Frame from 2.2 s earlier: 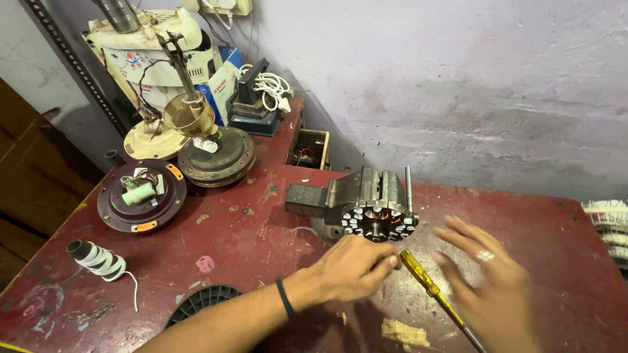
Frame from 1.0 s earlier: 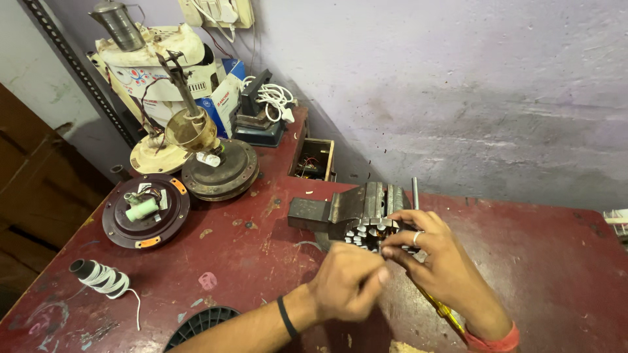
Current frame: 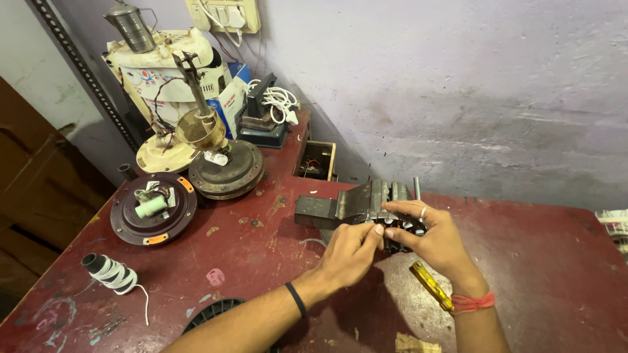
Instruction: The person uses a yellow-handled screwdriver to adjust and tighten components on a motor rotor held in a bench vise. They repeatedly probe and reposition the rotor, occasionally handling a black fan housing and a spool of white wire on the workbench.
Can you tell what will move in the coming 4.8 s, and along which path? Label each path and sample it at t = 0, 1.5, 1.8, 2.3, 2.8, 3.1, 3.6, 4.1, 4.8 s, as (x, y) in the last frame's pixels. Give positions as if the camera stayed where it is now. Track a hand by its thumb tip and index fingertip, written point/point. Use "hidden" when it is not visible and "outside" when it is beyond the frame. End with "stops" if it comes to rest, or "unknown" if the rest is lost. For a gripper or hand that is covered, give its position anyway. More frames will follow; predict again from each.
left hand: (379, 225)/(377, 246) (389, 255)/(367, 268) (396, 267)/(368, 276) (401, 281)/(375, 288) (400, 320)/(375, 324) (402, 260)/(373, 274) (392, 257)/(372, 262) (407, 291)/(381, 297) (419, 332)/(396, 332)

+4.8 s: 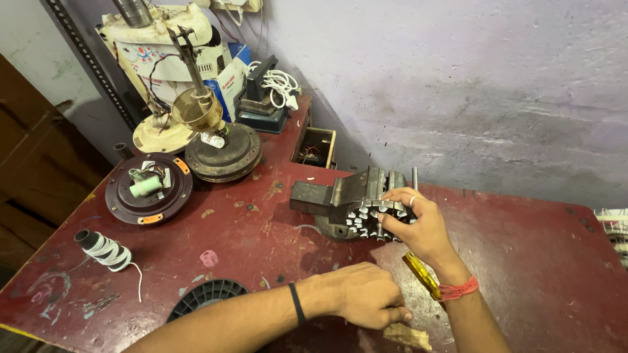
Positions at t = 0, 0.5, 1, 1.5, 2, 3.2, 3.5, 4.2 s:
left hand: (407, 318)/(384, 317) (419, 343)/(388, 334) (416, 327)/(388, 321) (374, 211)/(370, 241) (376, 222)/(364, 247) (390, 260)/(364, 274) (392, 271)/(364, 282) (390, 291)/(360, 296)
right hand: (381, 217)/(382, 206) (387, 216)/(387, 195) (383, 231)/(382, 222) (393, 220)/(394, 211) (386, 216)/(386, 197) (379, 226)/(388, 202) stops

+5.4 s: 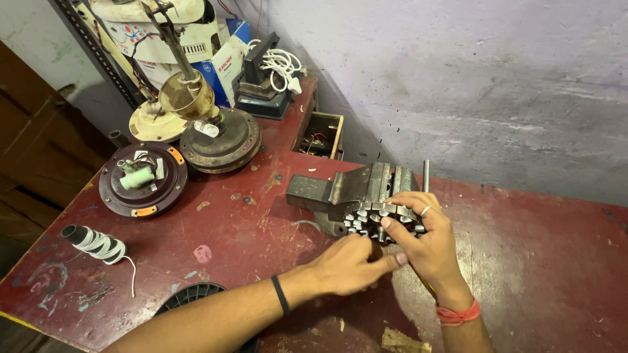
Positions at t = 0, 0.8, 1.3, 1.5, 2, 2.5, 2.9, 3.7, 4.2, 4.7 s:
left hand: (405, 260)/(371, 280) (400, 261)/(373, 285) (401, 265)/(371, 285) (403, 277)/(371, 288) (404, 314)/(377, 316) (376, 216)/(364, 252) (376, 219)/(369, 253) (381, 227)/(364, 259) (402, 262)/(363, 274) (409, 313)/(394, 312)
right hand: (385, 223)/(390, 205) (391, 225)/(389, 209) (392, 224)/(391, 209) (389, 223)/(393, 204) (384, 245)/(385, 236) (391, 227)/(398, 216) (386, 225)/(389, 198) (383, 226)/(387, 202) (381, 229)/(387, 207) (398, 229)/(393, 203)

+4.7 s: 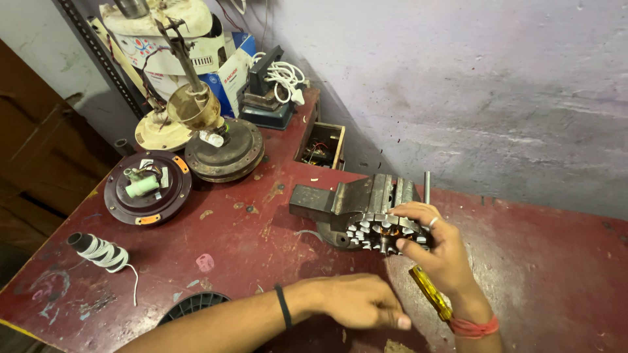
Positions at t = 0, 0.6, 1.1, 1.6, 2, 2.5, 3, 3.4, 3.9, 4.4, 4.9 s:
yellow-handled screwdriver: (435, 297) (445, 313) (578, 300) (519, 226) (471, 221) (457, 228) (450, 235) (440, 255) (500, 268) (500, 282) (491, 275)
left hand: (410, 325)/(396, 325) (383, 248)/(376, 225) (386, 249)/(387, 210) (383, 244)/(385, 202) (378, 241)/(384, 203) (378, 240)/(383, 212) (378, 239)/(385, 214) (379, 239)/(386, 214) (382, 239)/(385, 211) (386, 240)/(386, 213) (387, 241)/(387, 217)
right hand: (399, 242)/(393, 216) outside/(478, 346) (513, 310)/(510, 303) (452, 228)/(459, 215) (412, 229)/(422, 215) (405, 229)/(418, 221) (399, 233)/(407, 225) (392, 243)/(397, 236) (428, 249)/(430, 241) (425, 254)/(430, 247) (422, 249)/(426, 243)

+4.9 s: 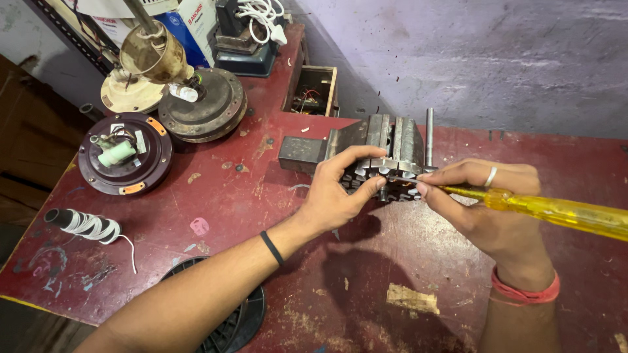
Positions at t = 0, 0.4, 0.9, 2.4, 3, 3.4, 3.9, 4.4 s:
yellow-handled screwdriver: (510, 202) (501, 216) (494, 209) (453, 275) (429, 271) (412, 264) (415, 265) (454, 280)
left hand: (384, 181)/(382, 154) (382, 181)/(382, 153) (378, 179)/(383, 151) (375, 182)/(379, 140) (379, 181)/(379, 146) (381, 181)/(378, 140) (382, 182)/(376, 144) (380, 182)/(373, 140)
right hand: (423, 184)/(427, 178) (418, 189)/(428, 188) (409, 183)/(417, 175) (406, 212)/(409, 209) (397, 212)/(401, 203) (395, 212)/(399, 202) (392, 206)/(400, 200) (415, 214)/(417, 203)

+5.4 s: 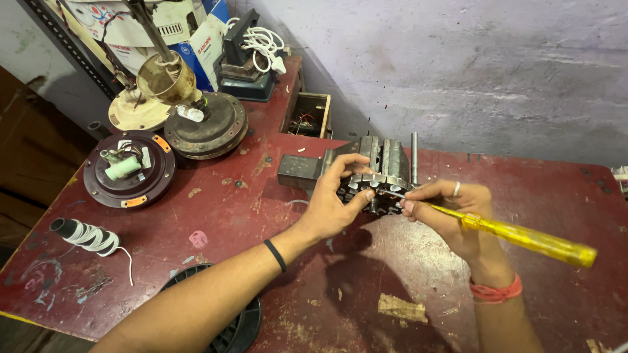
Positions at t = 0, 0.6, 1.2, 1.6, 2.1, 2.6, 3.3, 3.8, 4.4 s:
yellow-handled screwdriver: (481, 225) (470, 237) (460, 254) (459, 257) (455, 260) (474, 261) (444, 270) stops
left hand: (372, 194)/(367, 161) (371, 193)/(366, 162) (372, 193)/(366, 162) (373, 193)/(369, 165) (373, 193)/(369, 173) (376, 205)/(356, 230) (381, 231)/(383, 230) (381, 227)/(369, 231) (382, 205)/(380, 217)
right hand: (410, 204)/(408, 197) (404, 207)/(403, 204) (399, 215)/(399, 209) (403, 214)/(405, 209) (403, 214)/(405, 209) (460, 269)/(474, 277) (446, 256)/(452, 234) (398, 195)/(384, 178) (386, 197)/(382, 186)

